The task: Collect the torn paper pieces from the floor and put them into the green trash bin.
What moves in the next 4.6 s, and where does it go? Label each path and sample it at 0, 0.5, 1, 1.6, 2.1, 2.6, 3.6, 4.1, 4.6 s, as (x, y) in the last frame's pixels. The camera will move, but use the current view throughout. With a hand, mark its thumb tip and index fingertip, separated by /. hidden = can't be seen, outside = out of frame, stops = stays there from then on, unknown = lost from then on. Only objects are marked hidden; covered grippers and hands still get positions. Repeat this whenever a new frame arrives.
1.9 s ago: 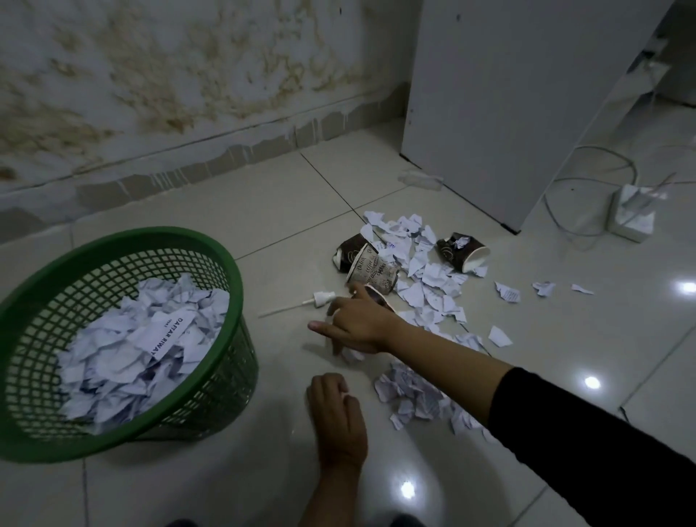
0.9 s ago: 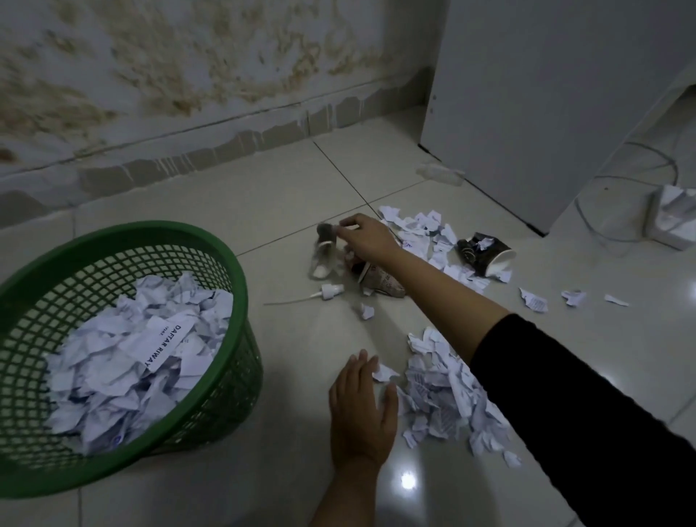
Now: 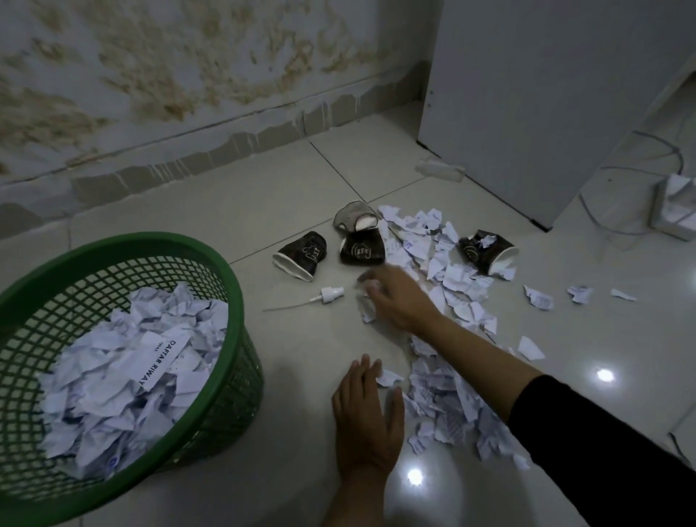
bunch of torn white paper: (448, 404) (448, 404) (476, 386) (463, 403) (449, 398) (466, 371) (78, 262) (102, 379) (102, 379)
left hand: (398, 390)/(381, 363) (403, 385)/(376, 352) (458, 401)/(420, 351) (458, 374)/(431, 338) (429, 366)/(440, 380) (438, 341)/(446, 348) (42, 205)/(78, 233) (49, 268)/(87, 281) (15, 245)/(80, 294)
right hand: (367, 282)/(363, 283) (442, 293)/(431, 286) (525, 353)/(515, 326) (475, 378)/(456, 351) (463, 372)/(445, 372) (479, 337)/(437, 340) (120, 165)/(104, 204) (104, 228)/(100, 289) (126, 205)/(107, 281)

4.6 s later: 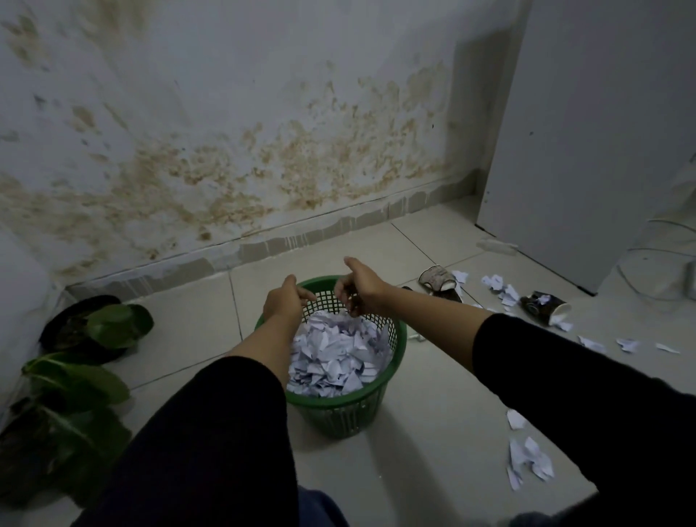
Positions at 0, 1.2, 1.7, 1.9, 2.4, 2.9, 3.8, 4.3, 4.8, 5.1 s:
dark brown paper cup: (545, 309) (545, 309) (545, 309) (545, 309) (545, 309) (545, 309) (545, 309) (533, 309) (548, 311) (567, 296)
left hand: (290, 277)/(318, 303) (391, 231)/(409, 268) (525, 408)/(525, 456) (548, 472)/(531, 522) (508, 389)/(523, 409) (553, 328)/(569, 341) (534, 298)/(541, 310) (517, 306)/(522, 317) (510, 300)/(519, 305) (510, 300)/(519, 305)
right hand: (345, 259)/(338, 296) (451, 258)/(441, 273) (593, 411)/(594, 448) (596, 433)/(598, 496) (566, 386)/(556, 421) (598, 363)/(581, 375) (585, 302)/(584, 304) (541, 308)/(541, 307) (542, 305)/(553, 295) (557, 308)/(586, 288)

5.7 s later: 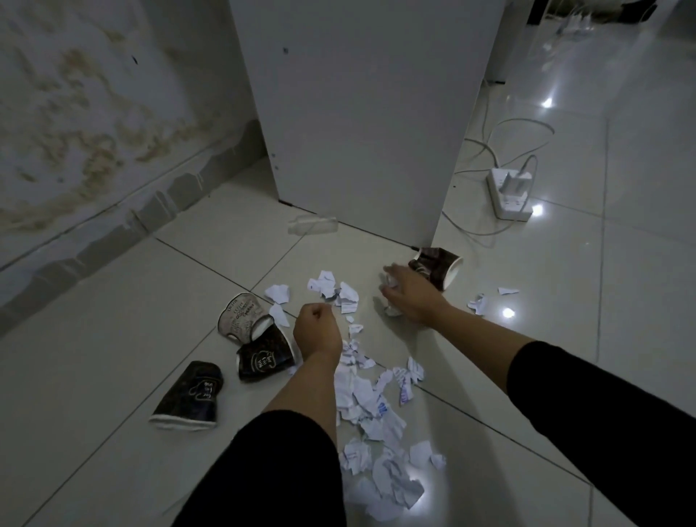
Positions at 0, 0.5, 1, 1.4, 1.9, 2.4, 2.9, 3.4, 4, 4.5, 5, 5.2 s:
bunch of torn white paper: (370, 402) (370, 402) (370, 402) (348, 379) (388, 415) (374, 425) (378, 426) (376, 430) (363, 417) (354, 411) (271, 380) (106, 377)
left hand: (322, 309)/(330, 307) (296, 307)/(280, 311) (280, 308)/(281, 305) (309, 314)/(309, 311) (327, 358)/(337, 352) (315, 408)/(294, 390) (342, 415)/(302, 397) (348, 398)/(322, 376) (330, 401)/(320, 401) (313, 402)/(335, 395) (209, 373)/(275, 379) outside/(103, 386)
right hand: (383, 287)/(385, 274) (325, 276)/(321, 275) (304, 290)/(312, 312) (331, 313)/(321, 308) (475, 286)/(468, 277) (436, 332)/(425, 318) (363, 340)/(351, 318) (365, 392)/(345, 372) (361, 387)/(350, 410) (333, 388)/(342, 422) (236, 354)/(275, 400) (1, 324)/(94, 396)

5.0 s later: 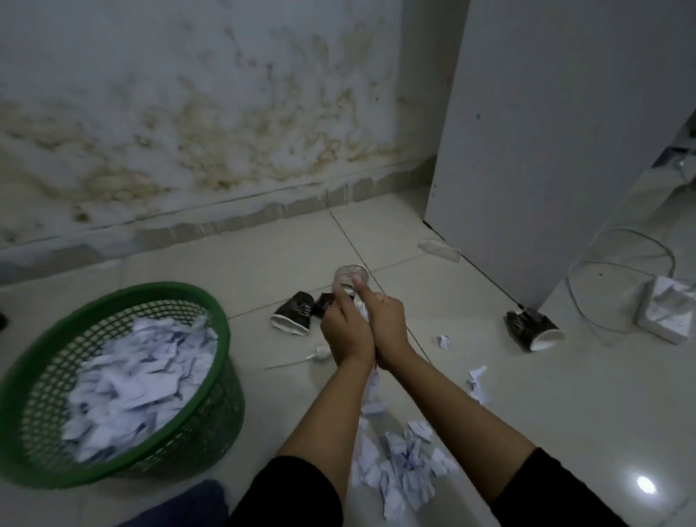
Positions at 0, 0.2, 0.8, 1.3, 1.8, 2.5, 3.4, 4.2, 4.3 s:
bunch of torn white paper: (362, 311) (310, 247) (120, 320) (165, 373) (165, 373) hidden hidden hidden hidden
bunch of torn white paper: (402, 467) (402, 467) (402, 467) (402, 467) (402, 467) (402, 467) (402, 417) (392, 423) (392, 429)
left hand: (336, 283)/(365, 310) (273, 212)/(311, 246) (82, 299)/(104, 301) (72, 314)/(75, 294) (66, 266)/(78, 266) (400, 428)/(365, 382) (403, 395)/(372, 350) (382, 376)/(383, 358) (375, 379)/(377, 362)
right hand: (354, 281)/(361, 317) (294, 206)/(305, 249) (110, 277)/(115, 310) (127, 298)/(122, 294) (173, 246)/(129, 281) (453, 377)/(435, 374) (442, 366)/(441, 352) (413, 391)/(400, 386) (424, 396)/(409, 392)

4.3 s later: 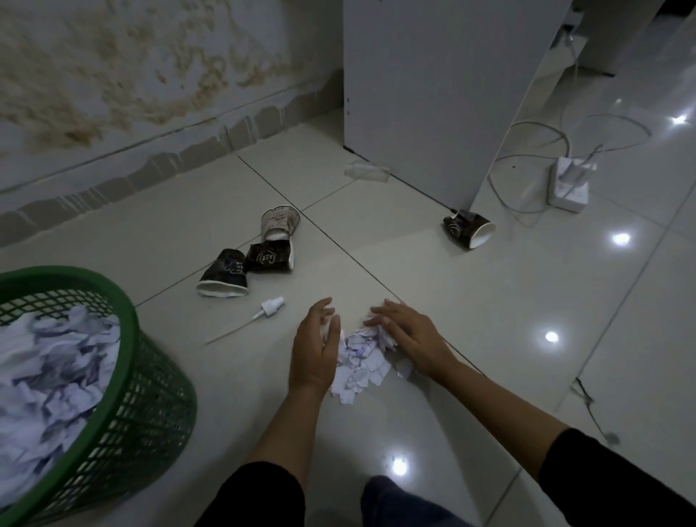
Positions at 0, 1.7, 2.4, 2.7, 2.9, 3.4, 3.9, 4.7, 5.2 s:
bunch of torn white paper: (362, 359) (338, 352) (312, 297) (162, 251) outside (5, 377) (71, 388) hidden hidden
left hand: (334, 316)/(332, 299) (326, 321)/(333, 324) (279, 278)/(313, 287) (105, 223)/(159, 224) outside outside/(7, 392) outside (307, 348)/(317, 350) (357, 420)/(346, 414)
right hand: (386, 318)/(370, 320) (347, 336)/(328, 337) (321, 248)/(306, 305) (168, 175)/(152, 263) outside outside/(26, 357) outside (323, 349)/(328, 345) (374, 430)/(366, 404)

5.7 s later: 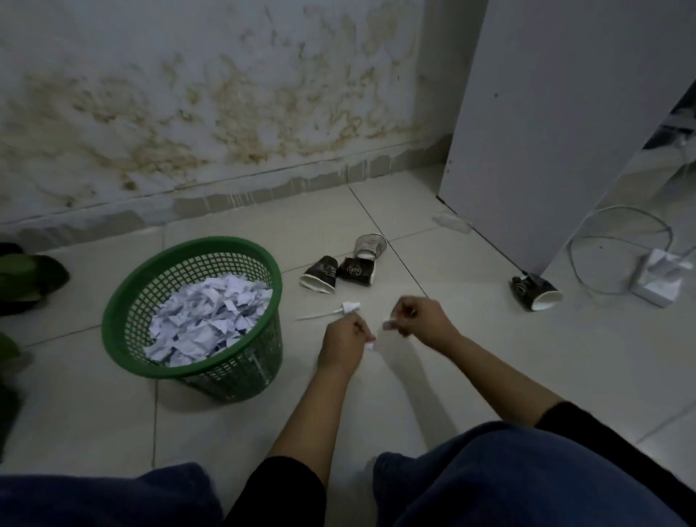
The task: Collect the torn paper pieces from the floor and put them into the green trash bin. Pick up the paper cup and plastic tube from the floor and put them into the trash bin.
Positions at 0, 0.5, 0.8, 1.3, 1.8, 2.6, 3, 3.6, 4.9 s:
dark brown paper cup: (321, 275) (321, 275) (321, 275) (321, 275) (321, 275) (321, 275) (321, 275) (328, 272) (181, 263)
dark brown paper cup: (357, 272) (357, 272) (357, 272) (357, 272) (357, 272) (357, 272) (357, 272) (359, 267) (216, 228)
few white paper scraps: (380, 334) (225, 261) hidden hidden hidden hidden hidden hidden hidden
left hand: (359, 337)/(367, 338) (212, 255)/(218, 252) (197, 270)/(208, 279) (194, 236)/(201, 245) (293, 170)/(300, 180) (345, 233)/(347, 241) (329, 251)/(312, 252) (332, 273)/(313, 278) (186, 194)/(168, 219)
right hand: (385, 328)/(399, 325) (235, 254)/(235, 252) (264, 272)/(300, 274) (251, 263)/(255, 260) (346, 229)/(339, 223) (384, 219)/(386, 225) (378, 243)/(383, 250) (362, 261)/(372, 269) (217, 161)/(235, 180)

